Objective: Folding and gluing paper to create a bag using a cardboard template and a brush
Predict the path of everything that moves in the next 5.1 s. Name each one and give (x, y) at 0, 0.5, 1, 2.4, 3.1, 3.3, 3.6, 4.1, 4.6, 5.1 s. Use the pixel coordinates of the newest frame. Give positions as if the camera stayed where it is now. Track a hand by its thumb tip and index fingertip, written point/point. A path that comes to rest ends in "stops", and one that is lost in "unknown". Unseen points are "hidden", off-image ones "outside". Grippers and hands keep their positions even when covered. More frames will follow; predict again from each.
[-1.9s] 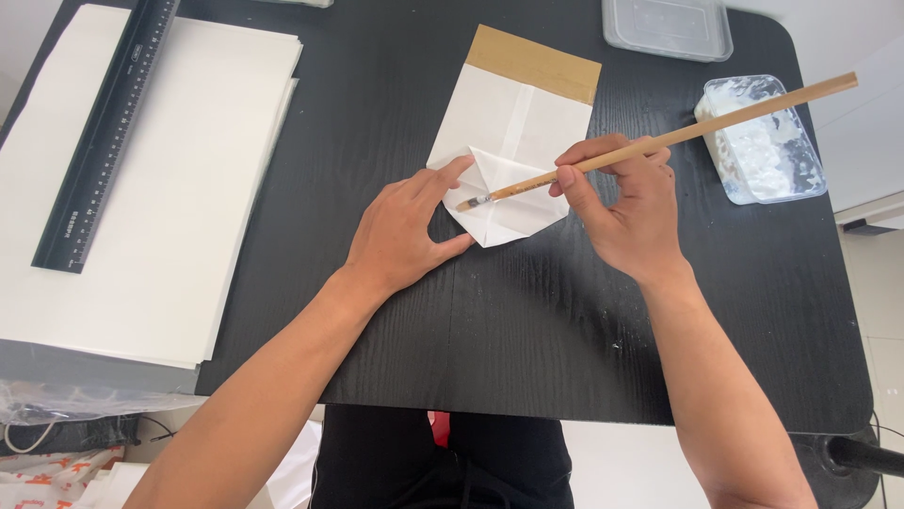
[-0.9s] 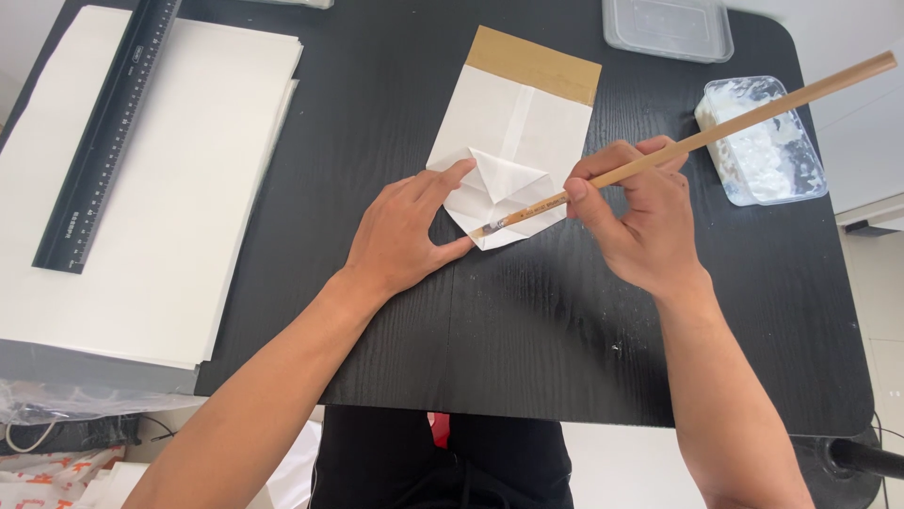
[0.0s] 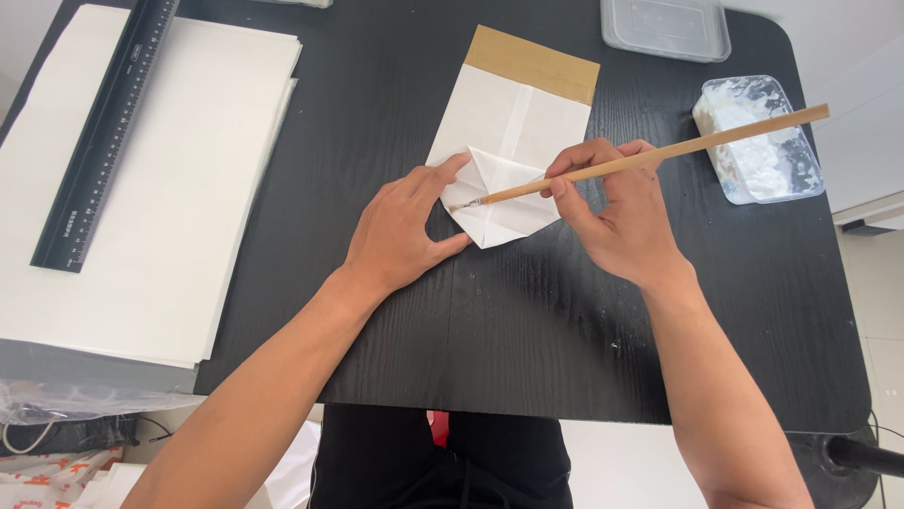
long wooden glue brush: (640, 158) (682, 145) (695, 150) (696, 157) (703, 159) (700, 161) (700, 163) (700, 164) (708, 163) (655, 154)
right hand: (553, 177)/(550, 174) (583, 173)/(572, 180) (594, 178)/(583, 188) (578, 182)/(568, 186) (596, 175)/(585, 177) (597, 179)/(586, 177) (598, 182)/(590, 185) (598, 185)/(590, 192) (614, 177)/(604, 180) (568, 168)/(564, 169)

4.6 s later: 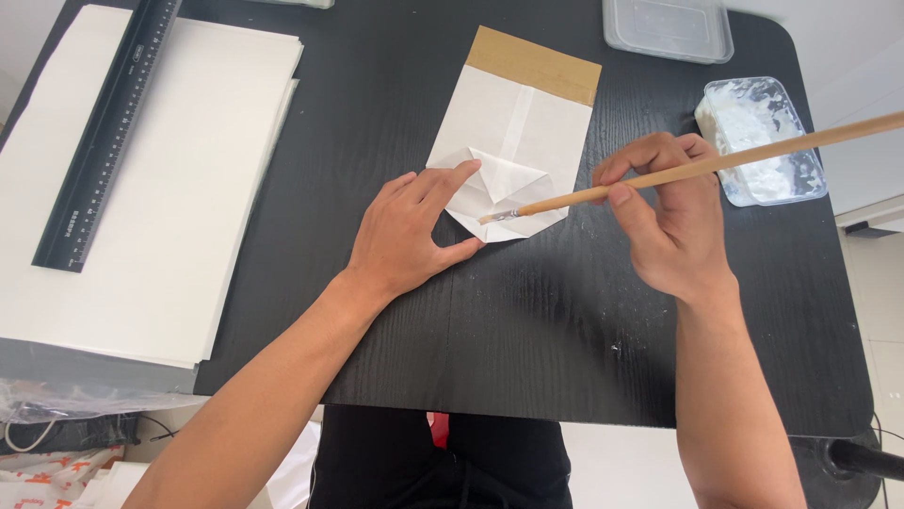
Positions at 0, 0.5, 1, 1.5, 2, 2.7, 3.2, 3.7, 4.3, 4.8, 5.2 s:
long wooden glue brush: (709, 165) (655, 158) (644, 165) (691, 153) (712, 148) (719, 137) (725, 142) (701, 145) (684, 175) (642, 180) (694, 167)
right hand: (614, 180)/(604, 183) (568, 170)/(564, 171) (560, 178)/(553, 181) (598, 173)/(582, 182) (640, 149)/(620, 162) (611, 170)/(610, 193) (613, 169)/(614, 188) (588, 182)/(587, 200) (563, 184)/(563, 186) (539, 189)/(542, 191) (573, 185)/(568, 196)

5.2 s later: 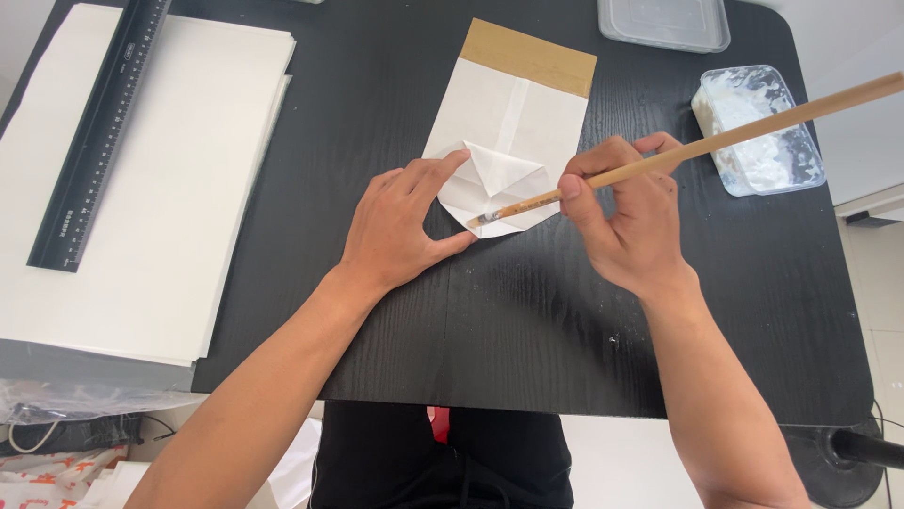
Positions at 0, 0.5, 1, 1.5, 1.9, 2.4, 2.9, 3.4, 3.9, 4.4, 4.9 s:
long wooden glue brush: (685, 151) (775, 143) (887, 172) (871, 215) (847, 225) (834, 223) stops
white paper bag with cardboard insert: (508, 127) (510, 132) (507, 136) (506, 138) (505, 139) (501, 142) (498, 149) (495, 146) (493, 139) stops
left hand: (474, 237)/(471, 151) (470, 236)/(465, 156) (468, 235)/(470, 166) (468, 233)/(468, 167) (468, 235)/(468, 170) (469, 238)/(467, 169) (467, 248)/(477, 178) (470, 247)/(476, 174) (468, 246)/(476, 173) (471, 243)/(475, 171) (472, 239)/(467, 170)
right hand: (567, 175)/(563, 187) (729, 124)/(733, 122) (874, 171)/(866, 160) (840, 198)/(855, 180) (799, 232)/(813, 218) (750, 300)/(756, 315) (528, 273)/(530, 242) (508, 256)/(512, 254) (509, 234)/(513, 232) (502, 193)/(506, 192) (503, 188)/(506, 188)

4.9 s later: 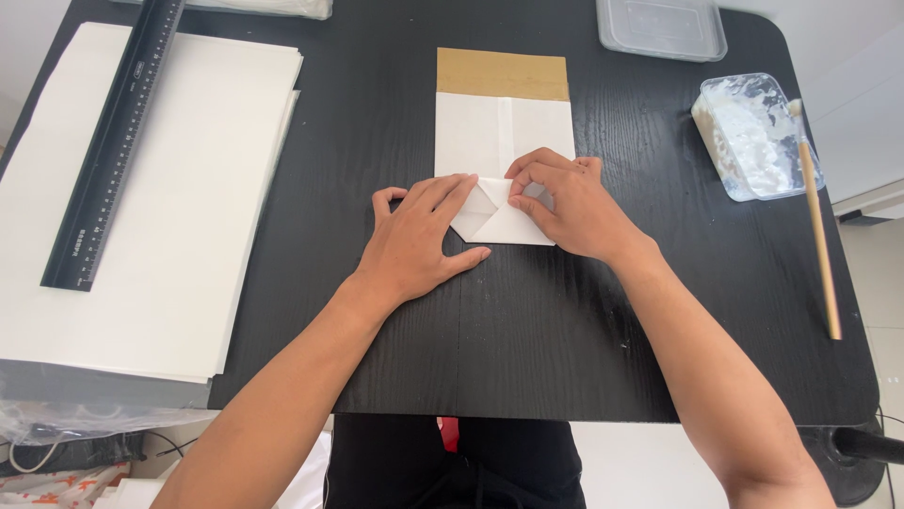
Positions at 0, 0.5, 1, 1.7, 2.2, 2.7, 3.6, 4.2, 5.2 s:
long wooden glue brush: (816, 219) (816, 219) (816, 219) outside (834, 212) (846, 221) (844, 219) (851, 187) (846, 207)
left hand: (483, 250)/(477, 182) (498, 261)/(498, 199) (503, 272)/(503, 212) (506, 272)/(504, 209) (504, 274)/(501, 209) (502, 247)/(496, 191) (522, 206)/(509, 186) (514, 203)/(513, 184) (512, 196)/(509, 183)
right hand: (513, 199)/(515, 199) (510, 204)/(516, 186) (703, 118)/(736, 90) (901, 191)/outside (814, 209)/(828, 199) (717, 198)/(728, 171) (827, 223)/(837, 219) (839, 182)/(840, 169) (496, 298)/(516, 221)

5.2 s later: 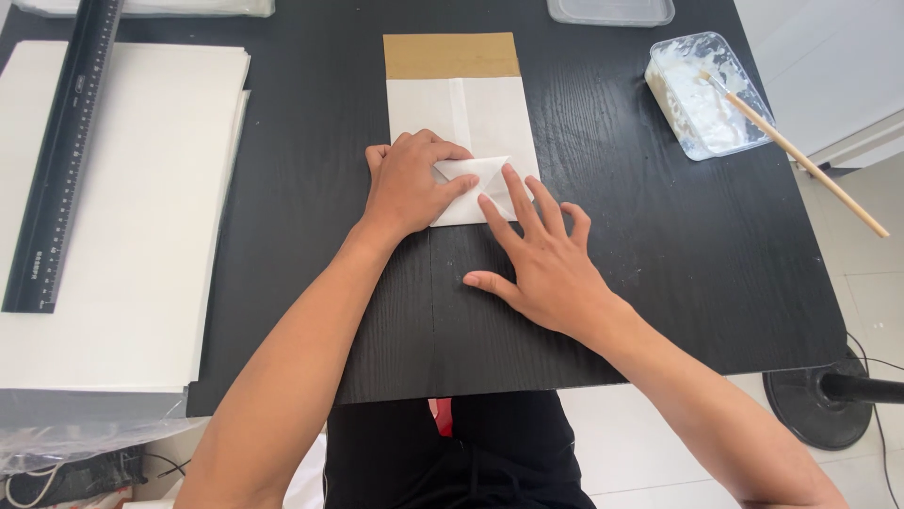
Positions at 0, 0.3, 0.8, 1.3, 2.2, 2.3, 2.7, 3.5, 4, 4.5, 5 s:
left hand: (475, 176)/(472, 164) (475, 176)/(473, 164) (479, 178)/(472, 161) (479, 175)/(471, 159) (463, 159)/(471, 147) (452, 161)/(463, 151) (441, 234)/(453, 215) (470, 247)/(459, 210) (524, 271)/(501, 209) (510, 264)/(488, 212) (491, 239)/(467, 195)
right hand: (467, 277)/(480, 200) (486, 280)/(507, 211) (452, 270)/(464, 211) (454, 267)/(451, 226) (471, 179)/(481, 159) stops

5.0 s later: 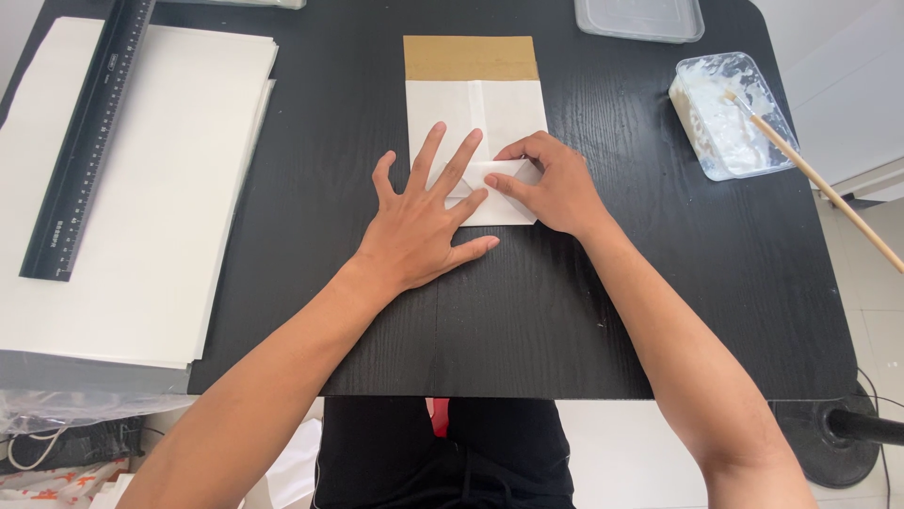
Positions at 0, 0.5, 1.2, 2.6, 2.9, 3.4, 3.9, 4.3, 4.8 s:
white paper bag with cardboard insert: (477, 130) (476, 131) (476, 131) (476, 148) stops
left hand: (499, 244)/(480, 199) (460, 204)/(462, 139) (484, 195)/(476, 172) (477, 212)/(477, 201) (491, 226)/(485, 208) (473, 255)/(470, 246) (456, 202)/(466, 191) (457, 208)/(459, 197) (457, 247)/(452, 249)
right hand: (488, 179)/(499, 161) (489, 187)/(495, 161) (489, 188)/(490, 162) (525, 208)/(517, 194) (522, 214)/(519, 205) (520, 251)/(515, 242) (530, 213)/(523, 189) (520, 210)/(518, 200) (521, 241)/(512, 241)

